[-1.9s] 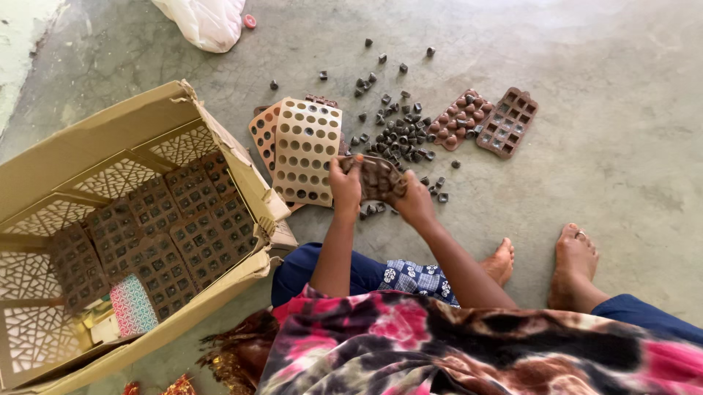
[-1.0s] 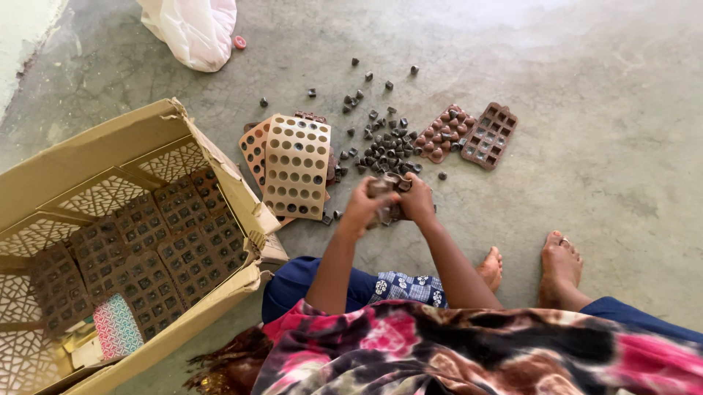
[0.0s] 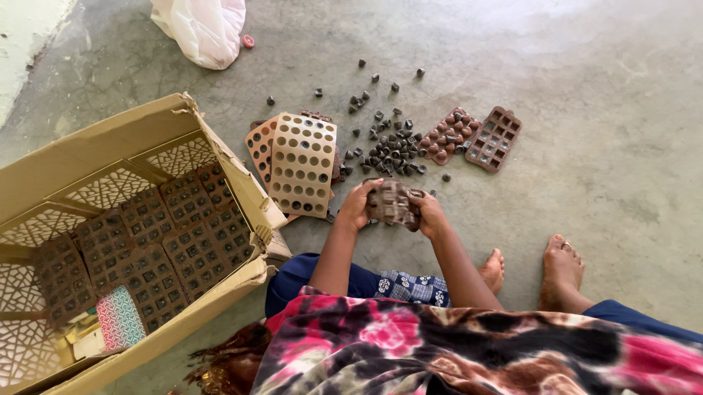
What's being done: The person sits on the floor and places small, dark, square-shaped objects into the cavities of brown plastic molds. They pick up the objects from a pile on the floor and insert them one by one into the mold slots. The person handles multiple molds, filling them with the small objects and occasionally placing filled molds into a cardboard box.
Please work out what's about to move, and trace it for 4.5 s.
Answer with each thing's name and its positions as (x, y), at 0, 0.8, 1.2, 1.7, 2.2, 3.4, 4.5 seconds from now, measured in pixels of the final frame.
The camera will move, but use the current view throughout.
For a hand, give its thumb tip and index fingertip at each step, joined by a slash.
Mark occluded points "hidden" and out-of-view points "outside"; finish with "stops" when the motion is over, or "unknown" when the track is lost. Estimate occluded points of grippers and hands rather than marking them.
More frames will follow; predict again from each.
brown square-cavity silicone mold: (393, 204) (398, 189) (401, 190) (394, 190) (394, 188) (388, 175) (383, 195)
left hand: (378, 180)/(385, 180) (373, 171)/(374, 174) (384, 177)/(379, 182) (371, 170)/(374, 175) (342, 165)/(362, 167) (306, 175)/(343, 153) (344, 168)/(373, 164)
right hand: (409, 195)/(406, 191) (434, 170)/(417, 173) (417, 184)/(408, 176) (423, 181)/(409, 177) (443, 179)/(422, 179) (430, 178)/(422, 182) (443, 164)/(432, 159)

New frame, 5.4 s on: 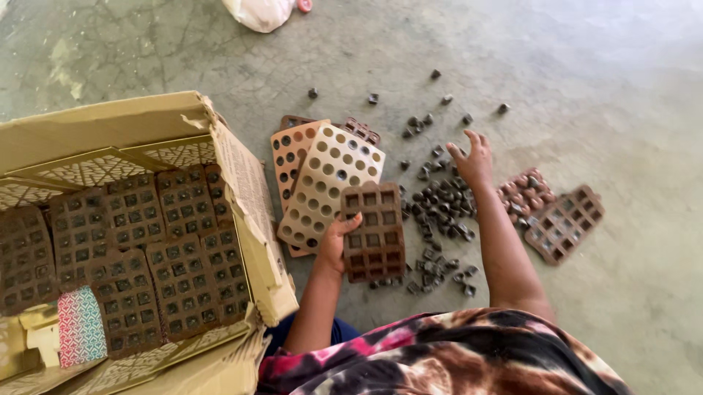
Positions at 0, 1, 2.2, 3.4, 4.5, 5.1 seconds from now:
brown square-cavity silicone mold: (372, 232) (370, 241) (369, 239) (346, 219) (359, 210) (383, 226)
left hand: (358, 214)/(369, 205) (356, 230)/(364, 216) (356, 226)/(361, 214) (326, 199)/(338, 190) (337, 196)/(353, 183) (359, 209)/(381, 199)
right hand: (449, 145)/(468, 131) (366, 121)/(373, 112) (490, 111)/(511, 103) (463, 246)/(468, 233) (443, 230)/(439, 215) (458, 227)/(452, 212)

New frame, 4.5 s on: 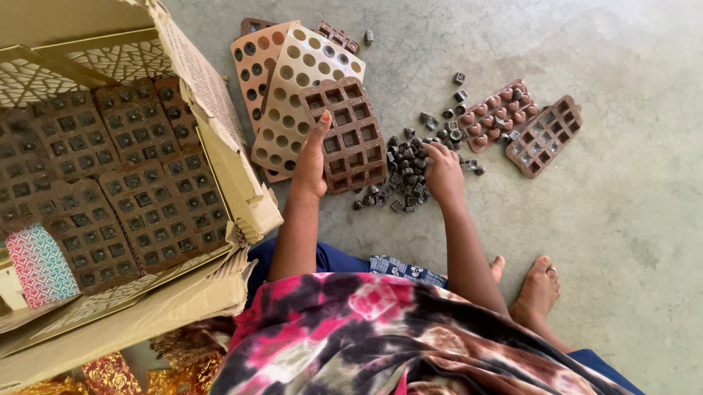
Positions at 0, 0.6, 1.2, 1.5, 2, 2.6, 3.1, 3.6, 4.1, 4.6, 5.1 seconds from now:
brown square-cavity silicone mold: (346, 136) (372, 153) (390, 172) (392, 171) (392, 170) (390, 187) (394, 186) (384, 154) (385, 153) (395, 153) (398, 164)
small dark square piece: hidden (436, 146) (423, 146) (428, 146) (428, 143) hidden hidden (404, 122) (404, 119) (420, 120) (403, 112)
small dark square piece: hidden hidden hidden hidden hidden hidden hidden hidden (446, 125) (419, 141) (410, 131)
left hand: (322, 118)/(337, 107) (348, 133)/(369, 124) (368, 156)/(390, 149) (369, 155)/(390, 149) (367, 153)/(391, 155) (391, 174)/(401, 161) (395, 175)/(404, 158) (377, 143)/(380, 127) (376, 145)/(380, 128) (387, 167)/(385, 127) (392, 177)/(393, 131)
right hand: (430, 159)/(426, 144) (451, 151)/(444, 136) (426, 154)/(429, 145) (427, 157)/(432, 151) (424, 159)/(425, 144) (426, 164)/(426, 155) (432, 164)/(435, 154) (455, 126)/(458, 118) (446, 127)/(453, 122) (414, 150)/(425, 141) (407, 138)/(418, 132)

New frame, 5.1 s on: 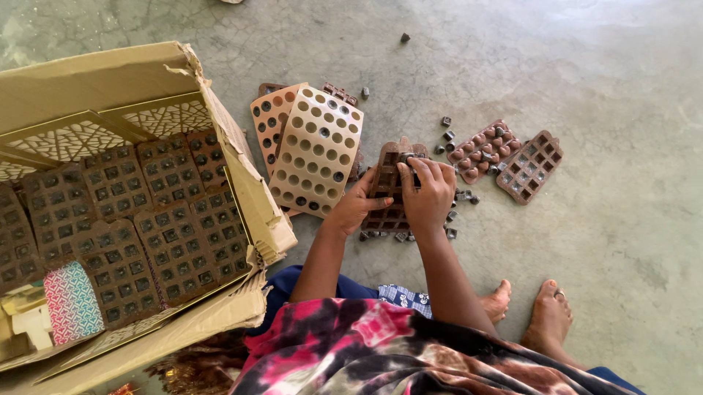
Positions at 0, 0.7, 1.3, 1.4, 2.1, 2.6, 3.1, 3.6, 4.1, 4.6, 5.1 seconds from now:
brown square-cavity silicone mold: (395, 189) (368, 172) (373, 176) (374, 176) (382, 197) (355, 165) (351, 162) (351, 161) (349, 160) (351, 162) (360, 164)
small dark square piece: (397, 146) (376, 139) (383, 145) (385, 145) hidden hidden (356, 126) (356, 125) (353, 124) (356, 127) (366, 128)
small dark square piece: (403, 158) (363, 140) (369, 144) (372, 145) hidden hidden (341, 129) (340, 129) (338, 127) (341, 129) (351, 130)
small dark square piece: hidden hidden hidden hidden (382, 158) (330, 135) (325, 132) (325, 132) (322, 132) (326, 132) (335, 132)
left hand: (391, 202)/(389, 163) (366, 179)/(357, 150) (370, 182)/(360, 151) (371, 183)/(362, 152) (383, 205)/(379, 159) (351, 169)/(345, 146) (346, 166)/(335, 142) (346, 166)/(336, 143) (344, 163)/(336, 142) (347, 166)/(338, 143) (354, 166)/(347, 143)
right hand: (401, 164)/(410, 159) (429, 180)/(428, 175) (423, 190)/(420, 184) (424, 189)/(421, 181) (387, 170)/(385, 160) (433, 167)/(434, 154) (401, 183)/(400, 176) (409, 182)/(404, 176) (418, 194)/(415, 187) (390, 220)/(383, 204) (417, 195)/(418, 179)

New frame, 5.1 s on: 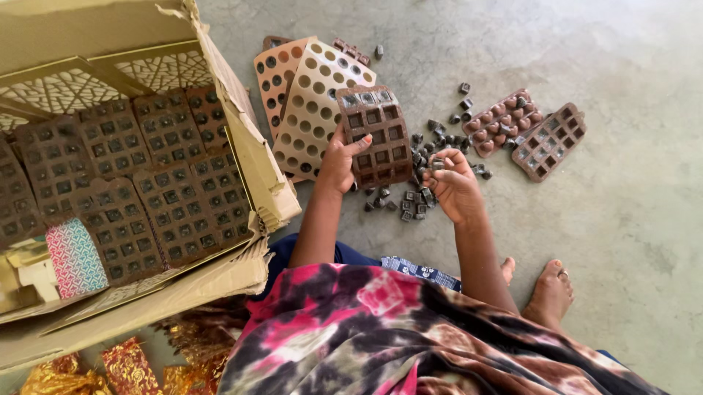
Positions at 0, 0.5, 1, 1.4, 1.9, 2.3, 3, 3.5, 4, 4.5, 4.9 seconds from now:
brown square-cavity silicone mold: (376, 136) (394, 152) (400, 162) (402, 165) (402, 166) (403, 167) (398, 165) (386, 147) (387, 147) (396, 154) (400, 170)
small dark square piece: (384, 97) (411, 119) (424, 130) (428, 136) (427, 140) (430, 140) (421, 136) (398, 113) (400, 115) (415, 124) (406, 120)
small dark square piece: (368, 98) (396, 116) (409, 127) (414, 133) (415, 135) (418, 136) (410, 133) (383, 111) (385, 112) (401, 120) (416, 135)
small dark square piece: (350, 100) (379, 113) (393, 123) (400, 129) (402, 130) (403, 131) (397, 129) (366, 109) (370, 111) (383, 118) (402, 131)
small dark square piece: (437, 165) (432, 155) (429, 155) (427, 158) (425, 160) hidden hidden (402, 128) (404, 131) (417, 142) (409, 137)
small dark square piece: hidden hidden hidden hidden (452, 149) (417, 156) (408, 153) (387, 128) (389, 131) (400, 141) (393, 137)
small dark square piece: hidden hidden hidden hidden hidden hidden hidden hidden hidden (433, 164) (396, 154)
left hand: (369, 138)/(362, 113) (388, 156)/(386, 125) (394, 164)/(396, 135) (396, 169)/(400, 138) (396, 169)/(401, 140) (397, 170)/(401, 139) (396, 166)/(397, 137) (379, 148)/(375, 120) (381, 150)/(375, 122) (388, 162)/(388, 128) (398, 178)/(403, 141)
right hand: (434, 173)/(437, 155) (436, 161)/(442, 145) (437, 153)/(436, 147) (430, 157)/(431, 154) (438, 160)/(448, 142) (420, 167)/(426, 158) (408, 170)/(408, 155) (434, 209)/(434, 201) (416, 211)/(429, 207) (430, 175)/(440, 169) (398, 164)/(401, 155)

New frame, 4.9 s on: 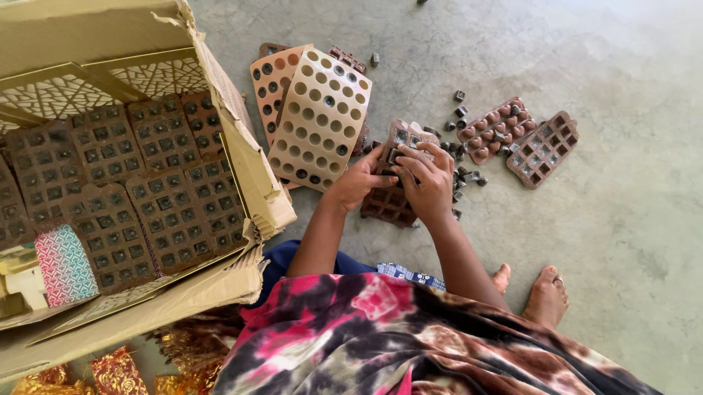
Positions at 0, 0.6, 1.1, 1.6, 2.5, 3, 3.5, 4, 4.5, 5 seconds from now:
brown square-cavity silicone mold: (399, 173) (382, 149) (376, 148) (382, 150) (393, 165) stops
small dark square piece: (406, 123) (393, 118) (385, 114) (390, 116) (415, 132) (413, 129) (412, 133) (411, 130) (416, 135) (415, 140)
small dark square piece: (415, 138) (379, 115) (370, 113) (376, 114) (400, 127) (397, 125) (397, 130) (396, 127) (402, 131) (402, 134)
small dark square piece: (401, 134) (362, 112) (355, 112) (362, 113) (384, 123) (380, 121) (380, 125) (381, 123) (387, 126) (390, 129)
small dark square piece: (408, 140) (397, 133) (391, 129) (397, 130) (418, 149) (413, 146) (413, 150) (413, 148) (418, 152) hidden
small dark square piece: (392, 140) (382, 133) (376, 130) (383, 132) (399, 146) (397, 144) (397, 148) (397, 146) (402, 150) (402, 153)
small dark square piece: (395, 157) (365, 132) (360, 132) (366, 133) (381, 144) (378, 143) (379, 145) (379, 143) (384, 146) (386, 149)
small dark square piece: hidden hidden hidden hidden hidden hidden hidden (416, 210) (398, 171) (395, 174)
left hand: (397, 181)/(402, 144) (376, 153)/(369, 123) (370, 151)/(362, 121) (375, 153)/(367, 120) (386, 167)/(386, 134) (383, 163)/(384, 132) (382, 166)/(383, 135) (382, 166)/(383, 133) (386, 170)/(387, 134) (388, 169)/(386, 134)
right hand: (397, 167)/(400, 158) (432, 167)/(442, 153) (398, 203)/(406, 191) (422, 196)/(420, 178) (411, 180)/(418, 173) (409, 184)/(409, 169) (425, 186)/(436, 175) (411, 204)/(416, 199) (399, 182)/(404, 177) (395, 185)/(398, 174)

